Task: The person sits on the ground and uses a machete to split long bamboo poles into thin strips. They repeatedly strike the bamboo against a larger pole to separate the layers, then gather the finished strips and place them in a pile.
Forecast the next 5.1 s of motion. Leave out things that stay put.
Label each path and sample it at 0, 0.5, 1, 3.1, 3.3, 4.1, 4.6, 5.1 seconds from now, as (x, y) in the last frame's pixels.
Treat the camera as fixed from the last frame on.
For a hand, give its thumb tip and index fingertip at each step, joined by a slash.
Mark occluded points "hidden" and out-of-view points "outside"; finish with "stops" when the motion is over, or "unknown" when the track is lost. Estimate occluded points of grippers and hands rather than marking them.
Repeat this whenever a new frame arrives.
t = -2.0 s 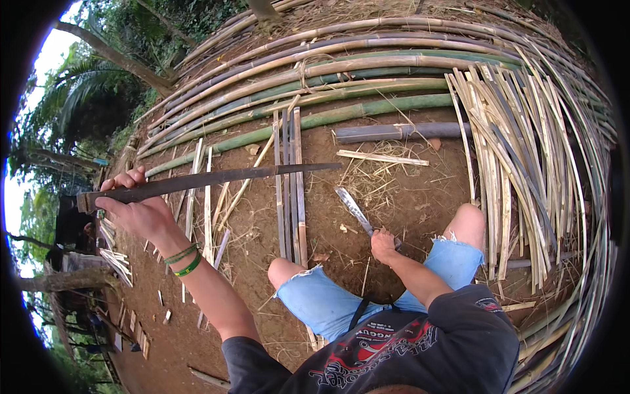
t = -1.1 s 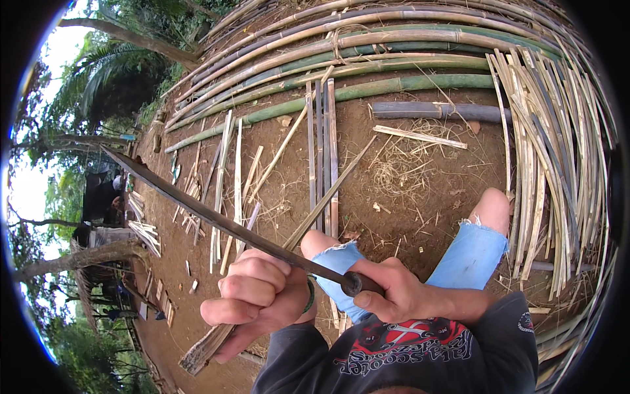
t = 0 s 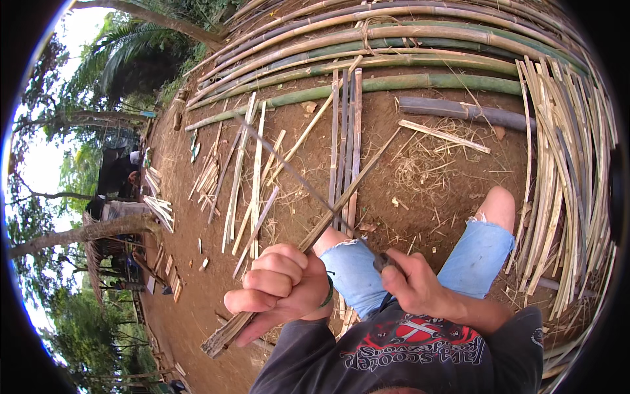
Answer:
machete with dark handle: (313, 193) (360, 181) (361, 175) (383, 232) (410, 223) (372, 184) (421, 166) (421, 165)
long flat dark-skinned bamboo strip: (317, 230) (325, 219) (324, 217) (289, 233) (288, 222) (323, 214) (314, 212) (302, 218)
left hand: (239, 347)/(266, 300) (236, 351)/(260, 305) (229, 342)/(254, 300) (193, 341)/(219, 308) (181, 321)/(205, 291) (195, 350)/(223, 322) (187, 343)/(214, 313) (184, 331)/(210, 302)
right hand: (381, 274)/(388, 276) (397, 235)/(404, 240) (397, 229)/(402, 234) (405, 236)/(416, 243) (426, 240)/(429, 261) (408, 217)/(417, 225) (430, 184)/(435, 198) (431, 180)/(439, 191)

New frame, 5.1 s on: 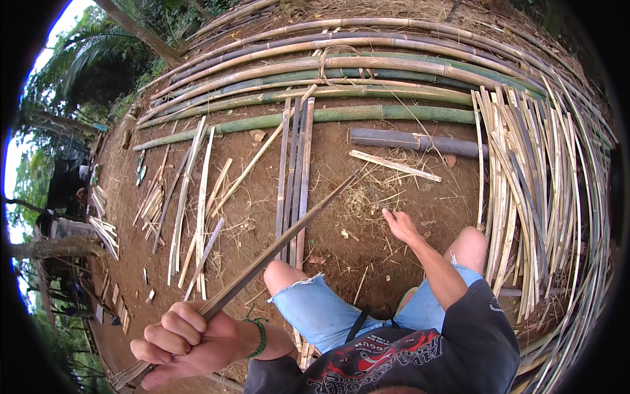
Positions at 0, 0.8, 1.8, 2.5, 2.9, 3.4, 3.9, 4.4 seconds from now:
machete with dark handle: (373, 196) (365, 212) (335, 197) (246, 213) (272, 197) (222, 258) (317, 190) (343, 179)
long flat dark-skinned bamboo strip: (260, 263) (194, 255) (191, 278) (277, 289) (287, 284) (280, 282) (264, 275) (266, 264)
left hand: (148, 389)/(170, 357) (91, 307)/(85, 271) outside/(120, 337) outside/(222, 330) outside/(231, 334) outside/(228, 340) outside/(210, 337) (203, 381)/(197, 320)
right hand: (384, 211)/(392, 221) (379, 235)/(378, 255) (370, 253)/(366, 273) (345, 308)/(347, 314) (340, 287)/(342, 295) (340, 325)/(346, 314) (347, 235)/(346, 252) (359, 210)/(362, 229)

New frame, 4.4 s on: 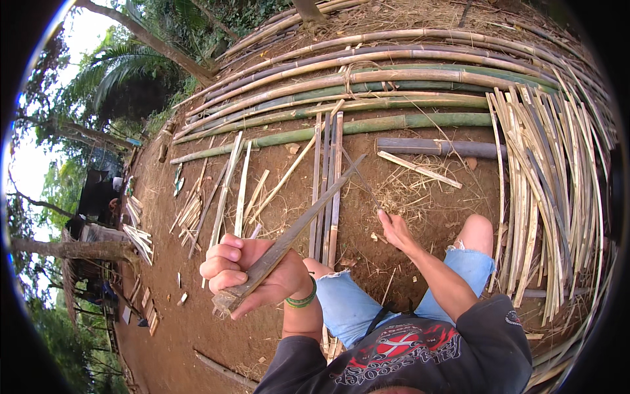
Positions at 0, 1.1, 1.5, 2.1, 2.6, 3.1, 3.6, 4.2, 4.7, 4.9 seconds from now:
machete with dark handle: (365, 184) (300, 237) (316, 216) (391, 195) (394, 188) (372, 201) (294, 228) (358, 195) (335, 222) (355, 209)
long flat dark-skinned bamboo strip: (293, 230) (311, 243) (309, 237) (294, 227) (287, 229) (271, 236) (280, 235) (297, 233) (299, 236) (297, 240)
left hand: (231, 328)/(235, 275) (213, 374)/(220, 330) (201, 363)/(214, 336) (171, 334)/(185, 293) (169, 327)/(176, 287) (152, 296)/(185, 290) (161, 313)/(194, 296) (178, 310)/(213, 307) (182, 316)/(217, 315) (184, 322)/(218, 318)
right hand: (380, 211)/(385, 229) (360, 271)/(368, 271) (364, 251)/(370, 260) (398, 210)/(401, 223) (400, 200)/(403, 219) (395, 213)/(390, 235) (348, 270)/(359, 271) (379, 231)/(385, 245) (371, 250)/(376, 261) (376, 244)/(379, 255)

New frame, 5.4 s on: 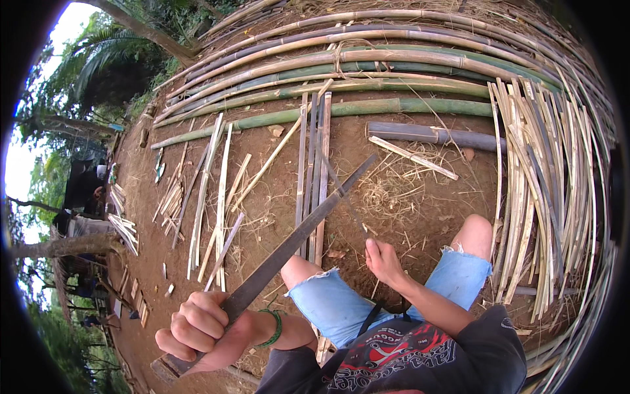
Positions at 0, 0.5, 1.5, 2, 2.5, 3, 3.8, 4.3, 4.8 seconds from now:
machete with dark handle: (346, 199) (329, 228) (327, 220) (327, 210) (355, 193) (378, 172) (382, 173) (253, 255) (356, 213)
long flat dark-skinned bamboo strip: (278, 258) (277, 259) (269, 260) (274, 258) (308, 262) (307, 252) (242, 241) (291, 273) (305, 268)
left hand: (159, 353)/(196, 352) (165, 374)/(195, 354) (156, 368)/(183, 347) (151, 358)/(187, 341) (165, 384)/(231, 375) (153, 370)/(219, 370) (125, 328)/(126, 266) (167, 382)/(202, 351) outside/(216, 363)
right hand: (368, 242)/(370, 253) (361, 263)/(367, 267) (360, 257)/(366, 264) (360, 259)/(369, 267) (386, 231)/(391, 246) (391, 186)/(400, 201) (401, 207)/(404, 226) (347, 297)/(351, 295) (377, 245)/(376, 258)

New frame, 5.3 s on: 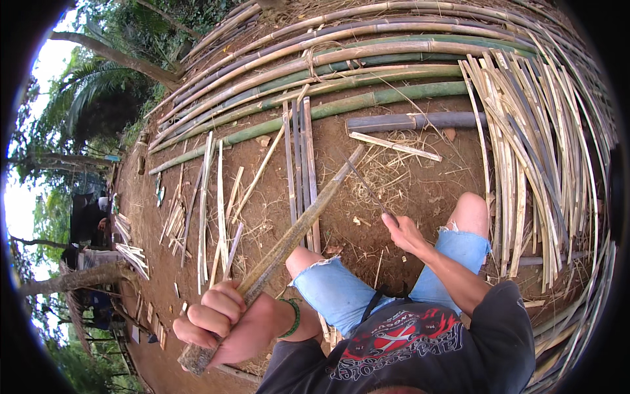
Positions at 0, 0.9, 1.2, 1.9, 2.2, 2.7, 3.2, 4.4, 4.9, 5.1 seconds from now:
machete with dark handle: (369, 188) (351, 201) (287, 228) (272, 254) (276, 253) (338, 199) (301, 242) (350, 192) (333, 215) (367, 171)
long flat dark-skinned bamboo strip: (285, 245) (275, 257) (283, 260) (280, 251) (281, 253) (280, 244) (279, 245) (269, 233) stops
left hand: (190, 371)/(215, 339) (175, 353)/(227, 341) (176, 357)/(243, 347) (179, 354)/(228, 340) (183, 357)/(232, 342) (182, 353)/(226, 335) (182, 348)/(221, 332) (167, 325)/(194, 311) (170, 339)/(198, 321) (164, 326)/(193, 310)
right hand: (380, 218)/(388, 233) (375, 231)/(376, 250) (356, 279)/(366, 288) (347, 280)/(356, 280) (354, 281)/(366, 281) (372, 234)/(382, 243) (356, 265)/(369, 262) (371, 221)/(385, 230) (374, 221)/(386, 227) (383, 188)/(396, 202)

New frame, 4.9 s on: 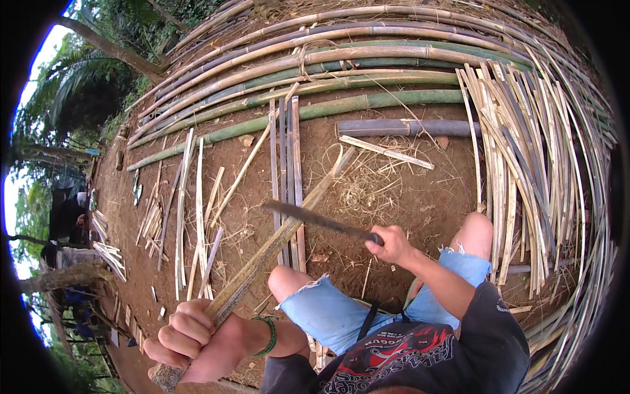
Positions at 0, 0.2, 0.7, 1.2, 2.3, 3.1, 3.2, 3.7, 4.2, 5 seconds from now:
machete with dark handle: (325, 222) (361, 174) (322, 217) (356, 202) (375, 189) (272, 239) (244, 292) (338, 218) (308, 257) (365, 197)
long flat dark-skinned bamboo strip: (264, 255) (261, 252) (276, 267) (262, 259) (262, 254) (262, 278) (271, 287) (283, 282) (290, 279) (283, 267)
left hand: (155, 383)/(184, 359) (145, 368)/(177, 348) outside (112, 391)/(138, 392) (104, 374)/(135, 379) outside outside unknown
right hand: (371, 229)/(381, 236) (378, 194)/(390, 208) (363, 245)/(375, 254) (374, 227)/(383, 235) (382, 209)/(390, 219) (336, 289)/(346, 287) (335, 313)/(346, 304) (363, 267)/(369, 275) (367, 279)/(376, 279) (381, 225)/(388, 236)

